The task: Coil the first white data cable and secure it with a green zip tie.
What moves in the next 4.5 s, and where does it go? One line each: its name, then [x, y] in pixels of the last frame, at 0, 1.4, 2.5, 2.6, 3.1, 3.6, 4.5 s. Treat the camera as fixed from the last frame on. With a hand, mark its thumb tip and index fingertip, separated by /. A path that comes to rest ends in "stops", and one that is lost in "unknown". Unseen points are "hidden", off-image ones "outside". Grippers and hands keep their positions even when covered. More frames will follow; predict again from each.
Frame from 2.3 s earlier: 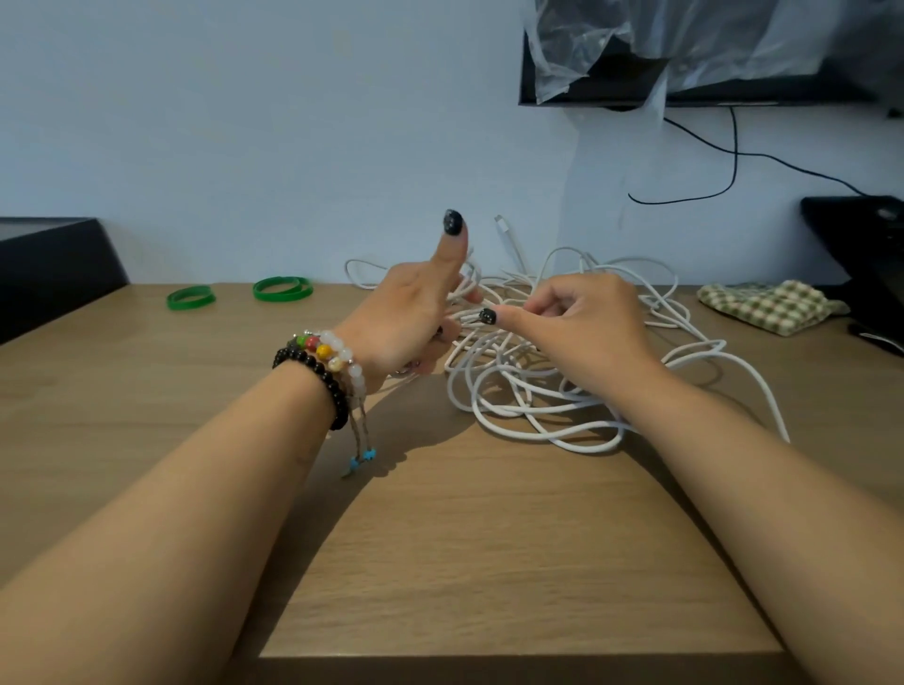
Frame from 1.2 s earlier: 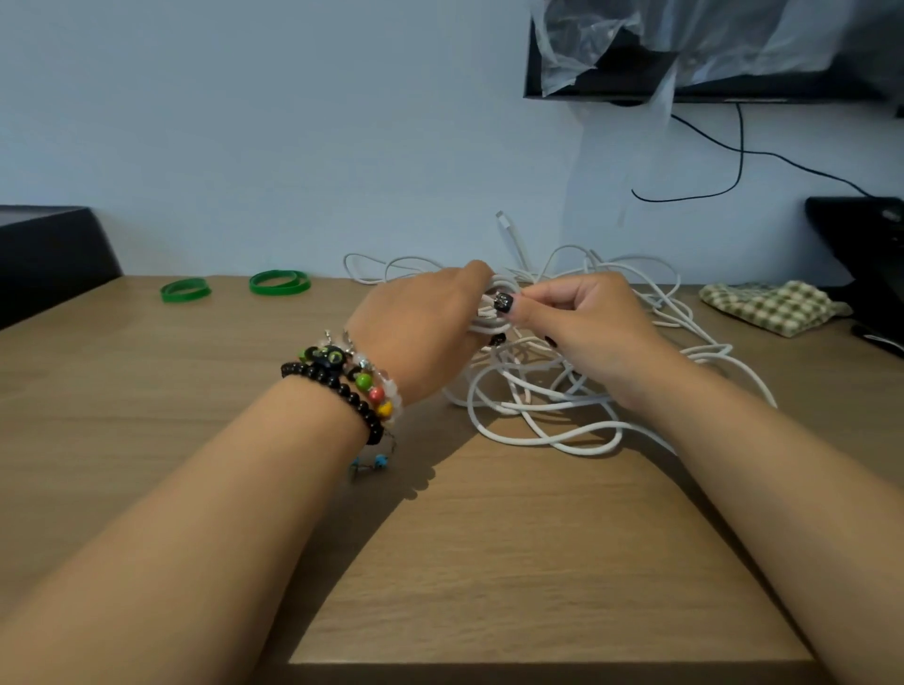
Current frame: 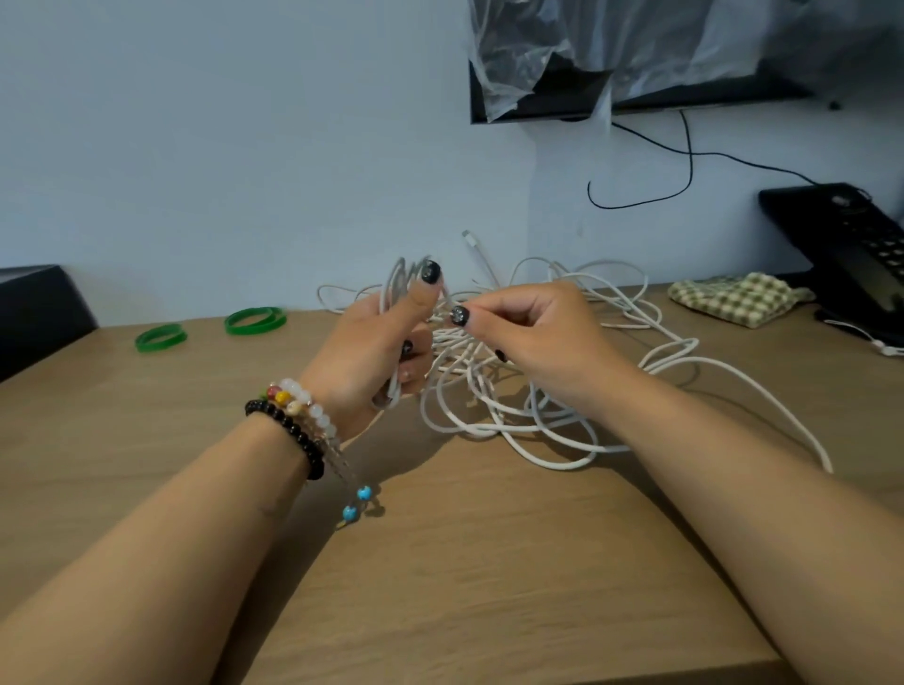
white data cable: [441, 328] [383, 354] [414, 381] [420, 383] [426, 366] [422, 327] [428, 331]
left hand: [444, 272]/[421, 316] [316, 226]/[354, 280] [420, 266]/[432, 340] [432, 276]/[458, 355] [450, 290]/[460, 382] [367, 248]/[407, 303] [395, 260]/[428, 324]
right hand: [463, 315]/[449, 315] [418, 384]/[391, 411] [452, 343]/[441, 344] [455, 339]/[443, 349] [446, 334]/[433, 341] [471, 333]/[452, 352] [476, 300]/[447, 313]

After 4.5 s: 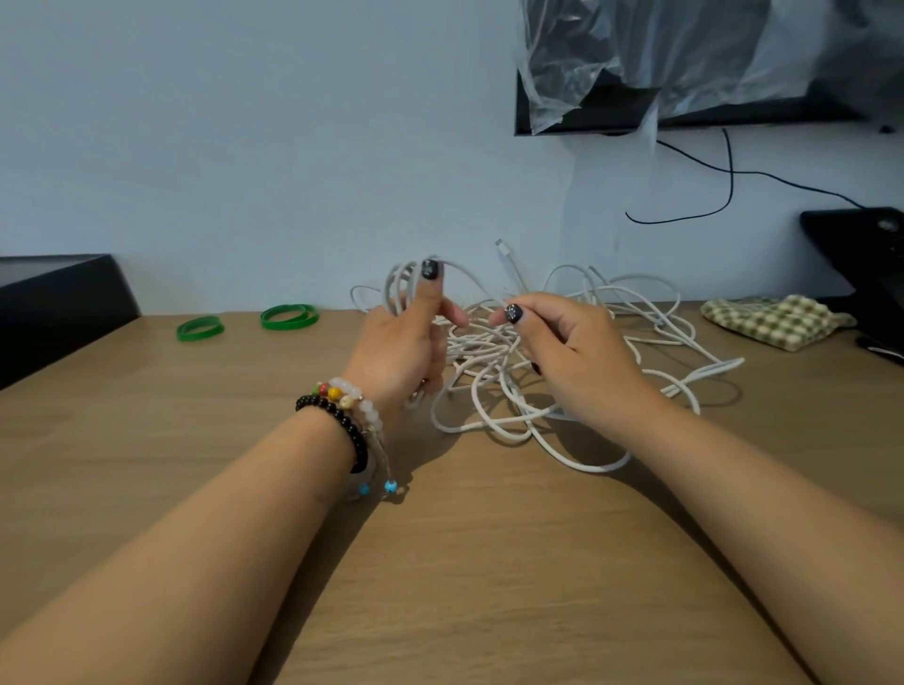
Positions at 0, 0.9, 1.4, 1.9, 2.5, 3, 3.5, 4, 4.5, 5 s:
white data cable: [466, 336] [450, 339] [451, 346] [434, 329] [431, 354] [387, 331] [418, 358] [446, 372] [446, 349] [468, 323]
left hand: [439, 265]/[466, 329] [461, 275]/[449, 326] [468, 284]/[486, 333] [403, 250]/[436, 294] [399, 240]/[419, 288] [322, 215]/[345, 266] [419, 258]/[442, 305] [457, 283]/[463, 338] [446, 281]/[456, 349] [481, 323]/[472, 356]
right hand: [515, 308]/[486, 319] [478, 345]/[458, 371] [473, 357]/[456, 384] [476, 342]/[455, 369] [455, 388]/[439, 421] [478, 375]/[455, 391] [485, 364]/[488, 374] [481, 355]/[474, 368] [474, 363]/[466, 362] [504, 331]/[510, 342]

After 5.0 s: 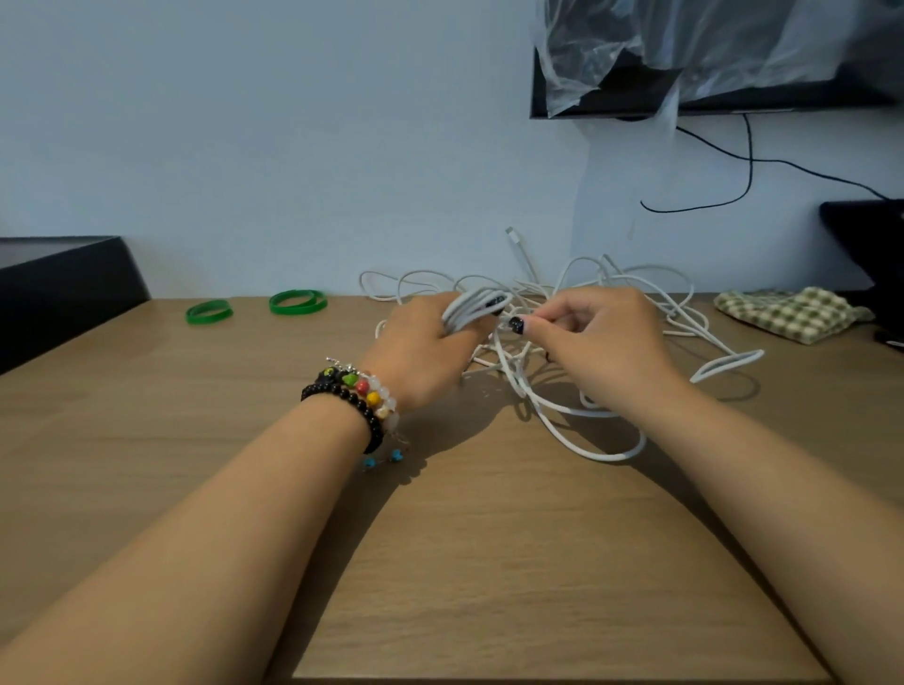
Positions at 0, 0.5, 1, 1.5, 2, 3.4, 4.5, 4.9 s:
white data cable: [480, 308] [505, 328] [509, 340] [478, 360] [464, 294] [449, 319] [384, 319] [400, 341]
left hand: [493, 309]/[484, 342] [511, 343]/[492, 329] [537, 378]/[525, 358] [539, 380]/[539, 397] [472, 304]/[460, 322] [449, 263]/[446, 290] [356, 218]/[379, 230] [400, 237]/[412, 258]
right hand: [516, 318]/[522, 328] [540, 291]/[530, 323] [518, 329]/[519, 315] [511, 332]/[514, 318] [536, 311]/[518, 316] [478, 358]/[447, 337] [445, 348]/[467, 390] [512, 339]/[523, 360]

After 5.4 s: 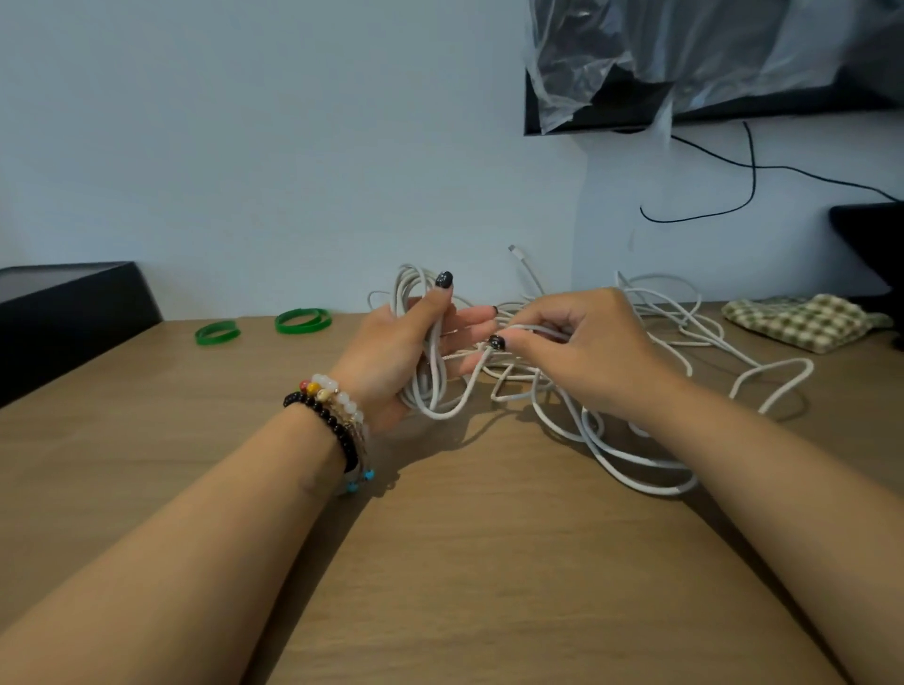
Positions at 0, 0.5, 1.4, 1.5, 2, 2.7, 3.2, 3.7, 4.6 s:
white data cable: [432, 353] [454, 372] [418, 338] [418, 339] [432, 342] [432, 344] [415, 333] [429, 332] [417, 326]
left hand: [457, 286]/[473, 312] [487, 313]/[494, 348] [416, 253]/[439, 304] [416, 253]/[441, 307] [458, 274]/[460, 327] [474, 292]/[455, 330] [401, 251]/[431, 298] [418, 256]/[446, 311] [400, 255]/[423, 283]
right hand: [498, 334]/[498, 343] [484, 333]/[482, 328] [535, 285]/[527, 298] [527, 286]/[513, 276] [485, 326]/[474, 336] [466, 342]/[458, 356] [472, 345]/[482, 387] [446, 360]/[456, 404] [463, 357]/[434, 335]

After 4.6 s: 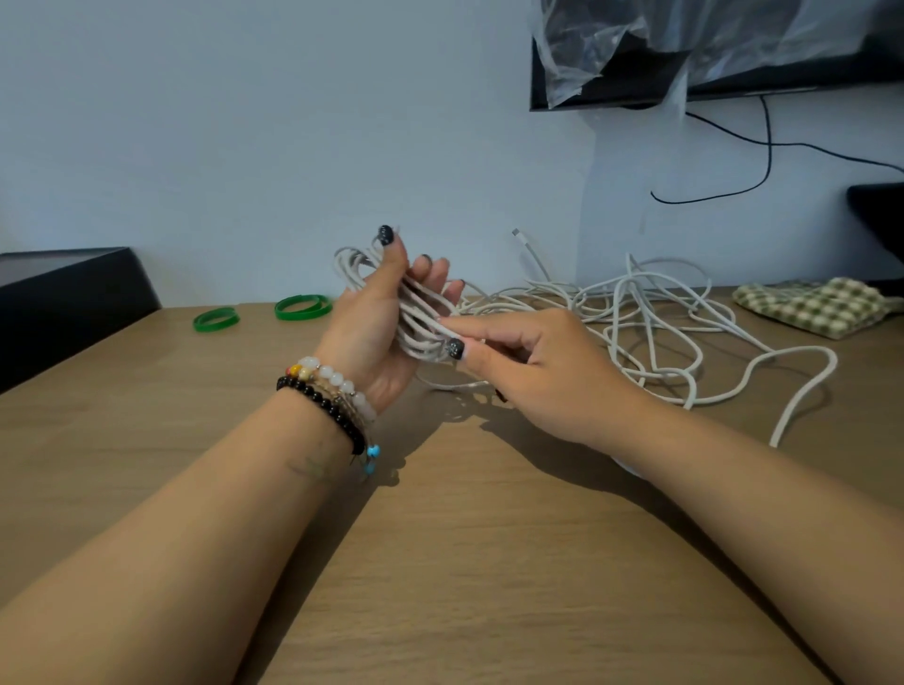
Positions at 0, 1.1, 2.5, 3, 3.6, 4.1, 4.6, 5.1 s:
white data cable: [418, 311] [430, 335] [434, 350] [448, 340] [466, 339] [472, 335] [417, 323] [426, 320]
left hand: [400, 237]/[424, 265] [449, 267]/[447, 299] [493, 292]/[468, 328] [495, 350]/[490, 348] [507, 356]/[492, 362] [511, 352]/[498, 365] [464, 284]/[445, 298] [475, 278]/[487, 299]
right hand: [466, 342]/[436, 319] [495, 344]/[483, 344] [506, 306]/[501, 308] [520, 308]/[505, 282] [499, 315]/[495, 300] [496, 315]/[498, 306] [534, 274]/[527, 284] [490, 312]/[483, 336]

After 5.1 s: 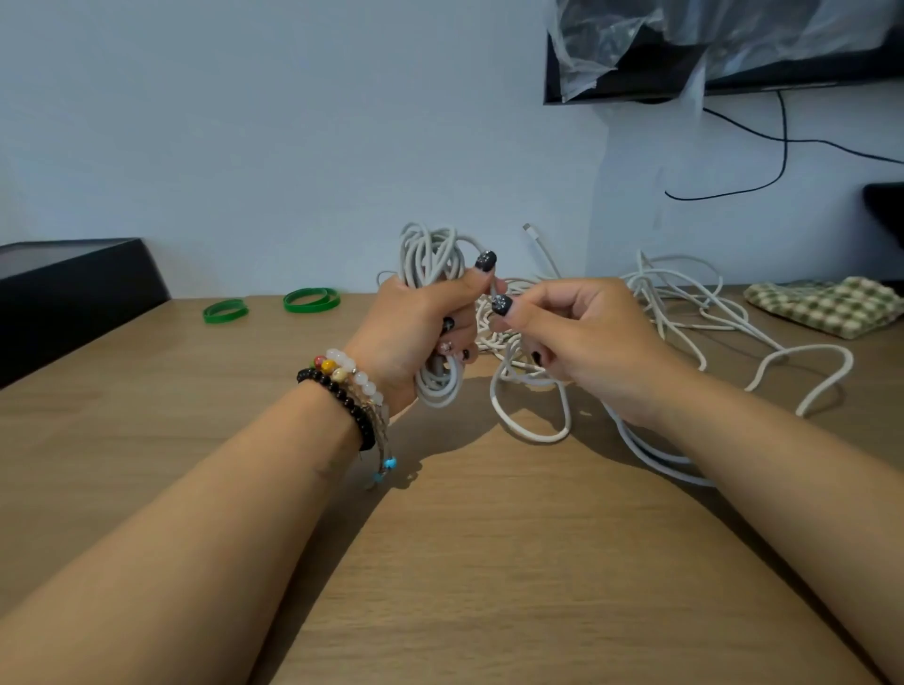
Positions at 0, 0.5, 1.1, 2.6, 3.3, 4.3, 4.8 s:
white data cable: [438, 314] [428, 302] [424, 304] [426, 329] [456, 327] [466, 349] [442, 319]
left hand: [488, 272]/[500, 293] [466, 249]/[453, 282] [421, 215]/[433, 265] [450, 244]/[437, 289] [486, 270]/[484, 324] [533, 341]/[537, 360] [480, 246]/[489, 290]
right hand: [502, 306]/[495, 330] [495, 321]/[491, 351] [515, 321]/[523, 357] [461, 367]/[472, 390] [481, 335]/[481, 368] [531, 275]/[544, 280] [548, 255]/[540, 278]

